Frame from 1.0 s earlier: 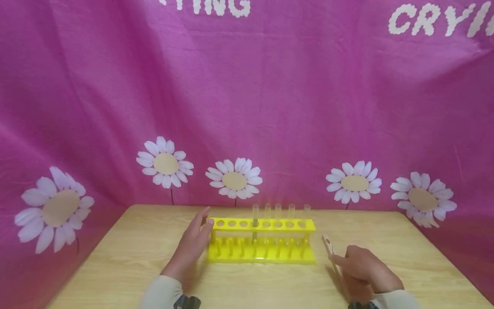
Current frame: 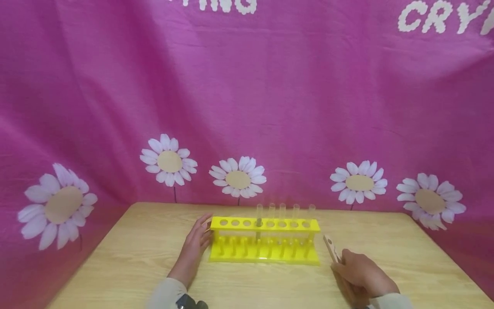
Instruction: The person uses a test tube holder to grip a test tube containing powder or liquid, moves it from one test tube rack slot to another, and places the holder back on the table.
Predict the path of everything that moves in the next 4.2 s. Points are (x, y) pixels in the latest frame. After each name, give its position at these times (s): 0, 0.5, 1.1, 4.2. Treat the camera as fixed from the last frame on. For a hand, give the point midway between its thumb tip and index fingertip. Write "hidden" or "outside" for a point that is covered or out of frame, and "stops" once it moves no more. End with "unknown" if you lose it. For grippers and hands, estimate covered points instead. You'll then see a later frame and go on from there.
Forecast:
wooden test tube holder: (334, 254) (334, 253) (336, 252) (304, 207)
right hand: (336, 262) (333, 260) (332, 258) (306, 212)

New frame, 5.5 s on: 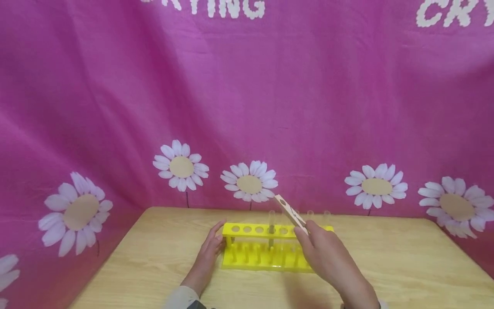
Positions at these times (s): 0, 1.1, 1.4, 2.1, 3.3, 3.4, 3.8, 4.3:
wooden test tube holder: (295, 217) (286, 218) (284, 219) (281, 224) (281, 235) stops
right hand: (297, 232) (291, 231) (291, 233) (289, 237) (288, 243) stops

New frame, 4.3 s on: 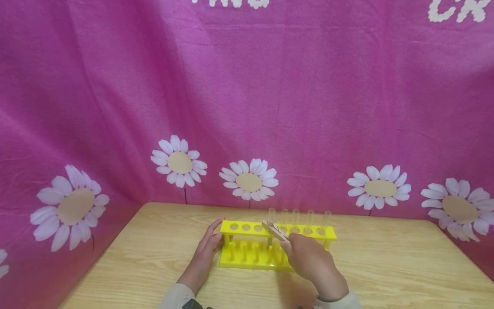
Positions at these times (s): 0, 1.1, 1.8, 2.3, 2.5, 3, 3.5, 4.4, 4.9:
wooden test tube holder: (279, 233) (279, 232) (279, 232) (279, 233) (279, 233) (280, 231) (281, 229) (283, 224) (283, 221)
glass test tube with dark powder: (271, 227) (270, 226) (270, 226) (271, 225) (270, 225) (270, 222) (271, 219) (272, 214) (272, 211)

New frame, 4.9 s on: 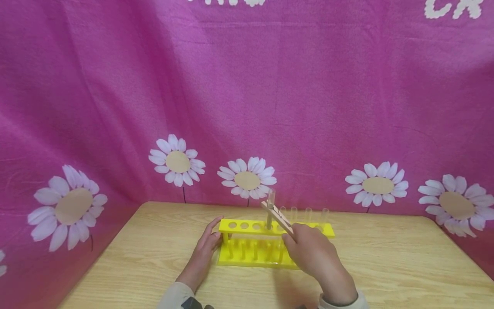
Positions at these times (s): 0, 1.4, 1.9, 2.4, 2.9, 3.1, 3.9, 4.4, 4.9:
wooden test tube holder: (281, 219) (276, 217) (274, 218) (269, 220) (268, 221) (268, 221) (267, 222) (268, 223) (267, 226)
glass test tube with dark powder: (270, 209) (265, 207) (262, 208) (258, 210) (257, 211) (257, 211) (257, 213) (258, 214) (257, 219)
right hand: (290, 237) (285, 236) (282, 237) (278, 239) stops

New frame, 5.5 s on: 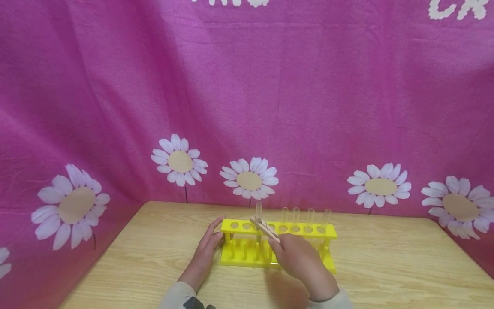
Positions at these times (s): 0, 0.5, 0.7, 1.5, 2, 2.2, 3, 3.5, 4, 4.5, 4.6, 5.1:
wooden test tube holder: (268, 230) (267, 232) (267, 233) (266, 233) (265, 233) (265, 233) (265, 232) (265, 228) (266, 222) (268, 218) stops
right hand: (275, 244) (275, 244) (275, 244) (273, 244) (270, 243) (270, 243) (270, 243) (271, 240) (272, 236) (274, 233) stops

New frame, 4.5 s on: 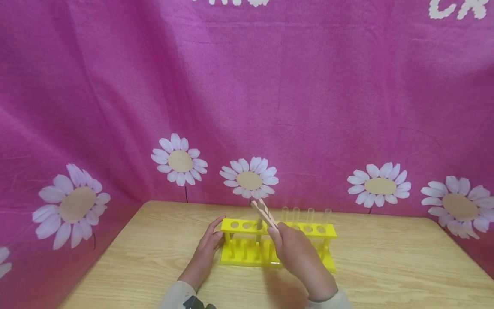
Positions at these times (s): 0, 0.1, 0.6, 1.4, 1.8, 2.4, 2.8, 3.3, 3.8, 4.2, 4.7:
wooden test tube holder: (268, 217) (269, 217) (270, 214) (271, 213) (272, 212) (281, 206) (288, 204) (329, 204) (360, 222) (367, 235) (379, 244)
right hand: (274, 232) (275, 232) (275, 230) (276, 228) (277, 227) (283, 218) (292, 220) (331, 211) (364, 224) (370, 238) (382, 247)

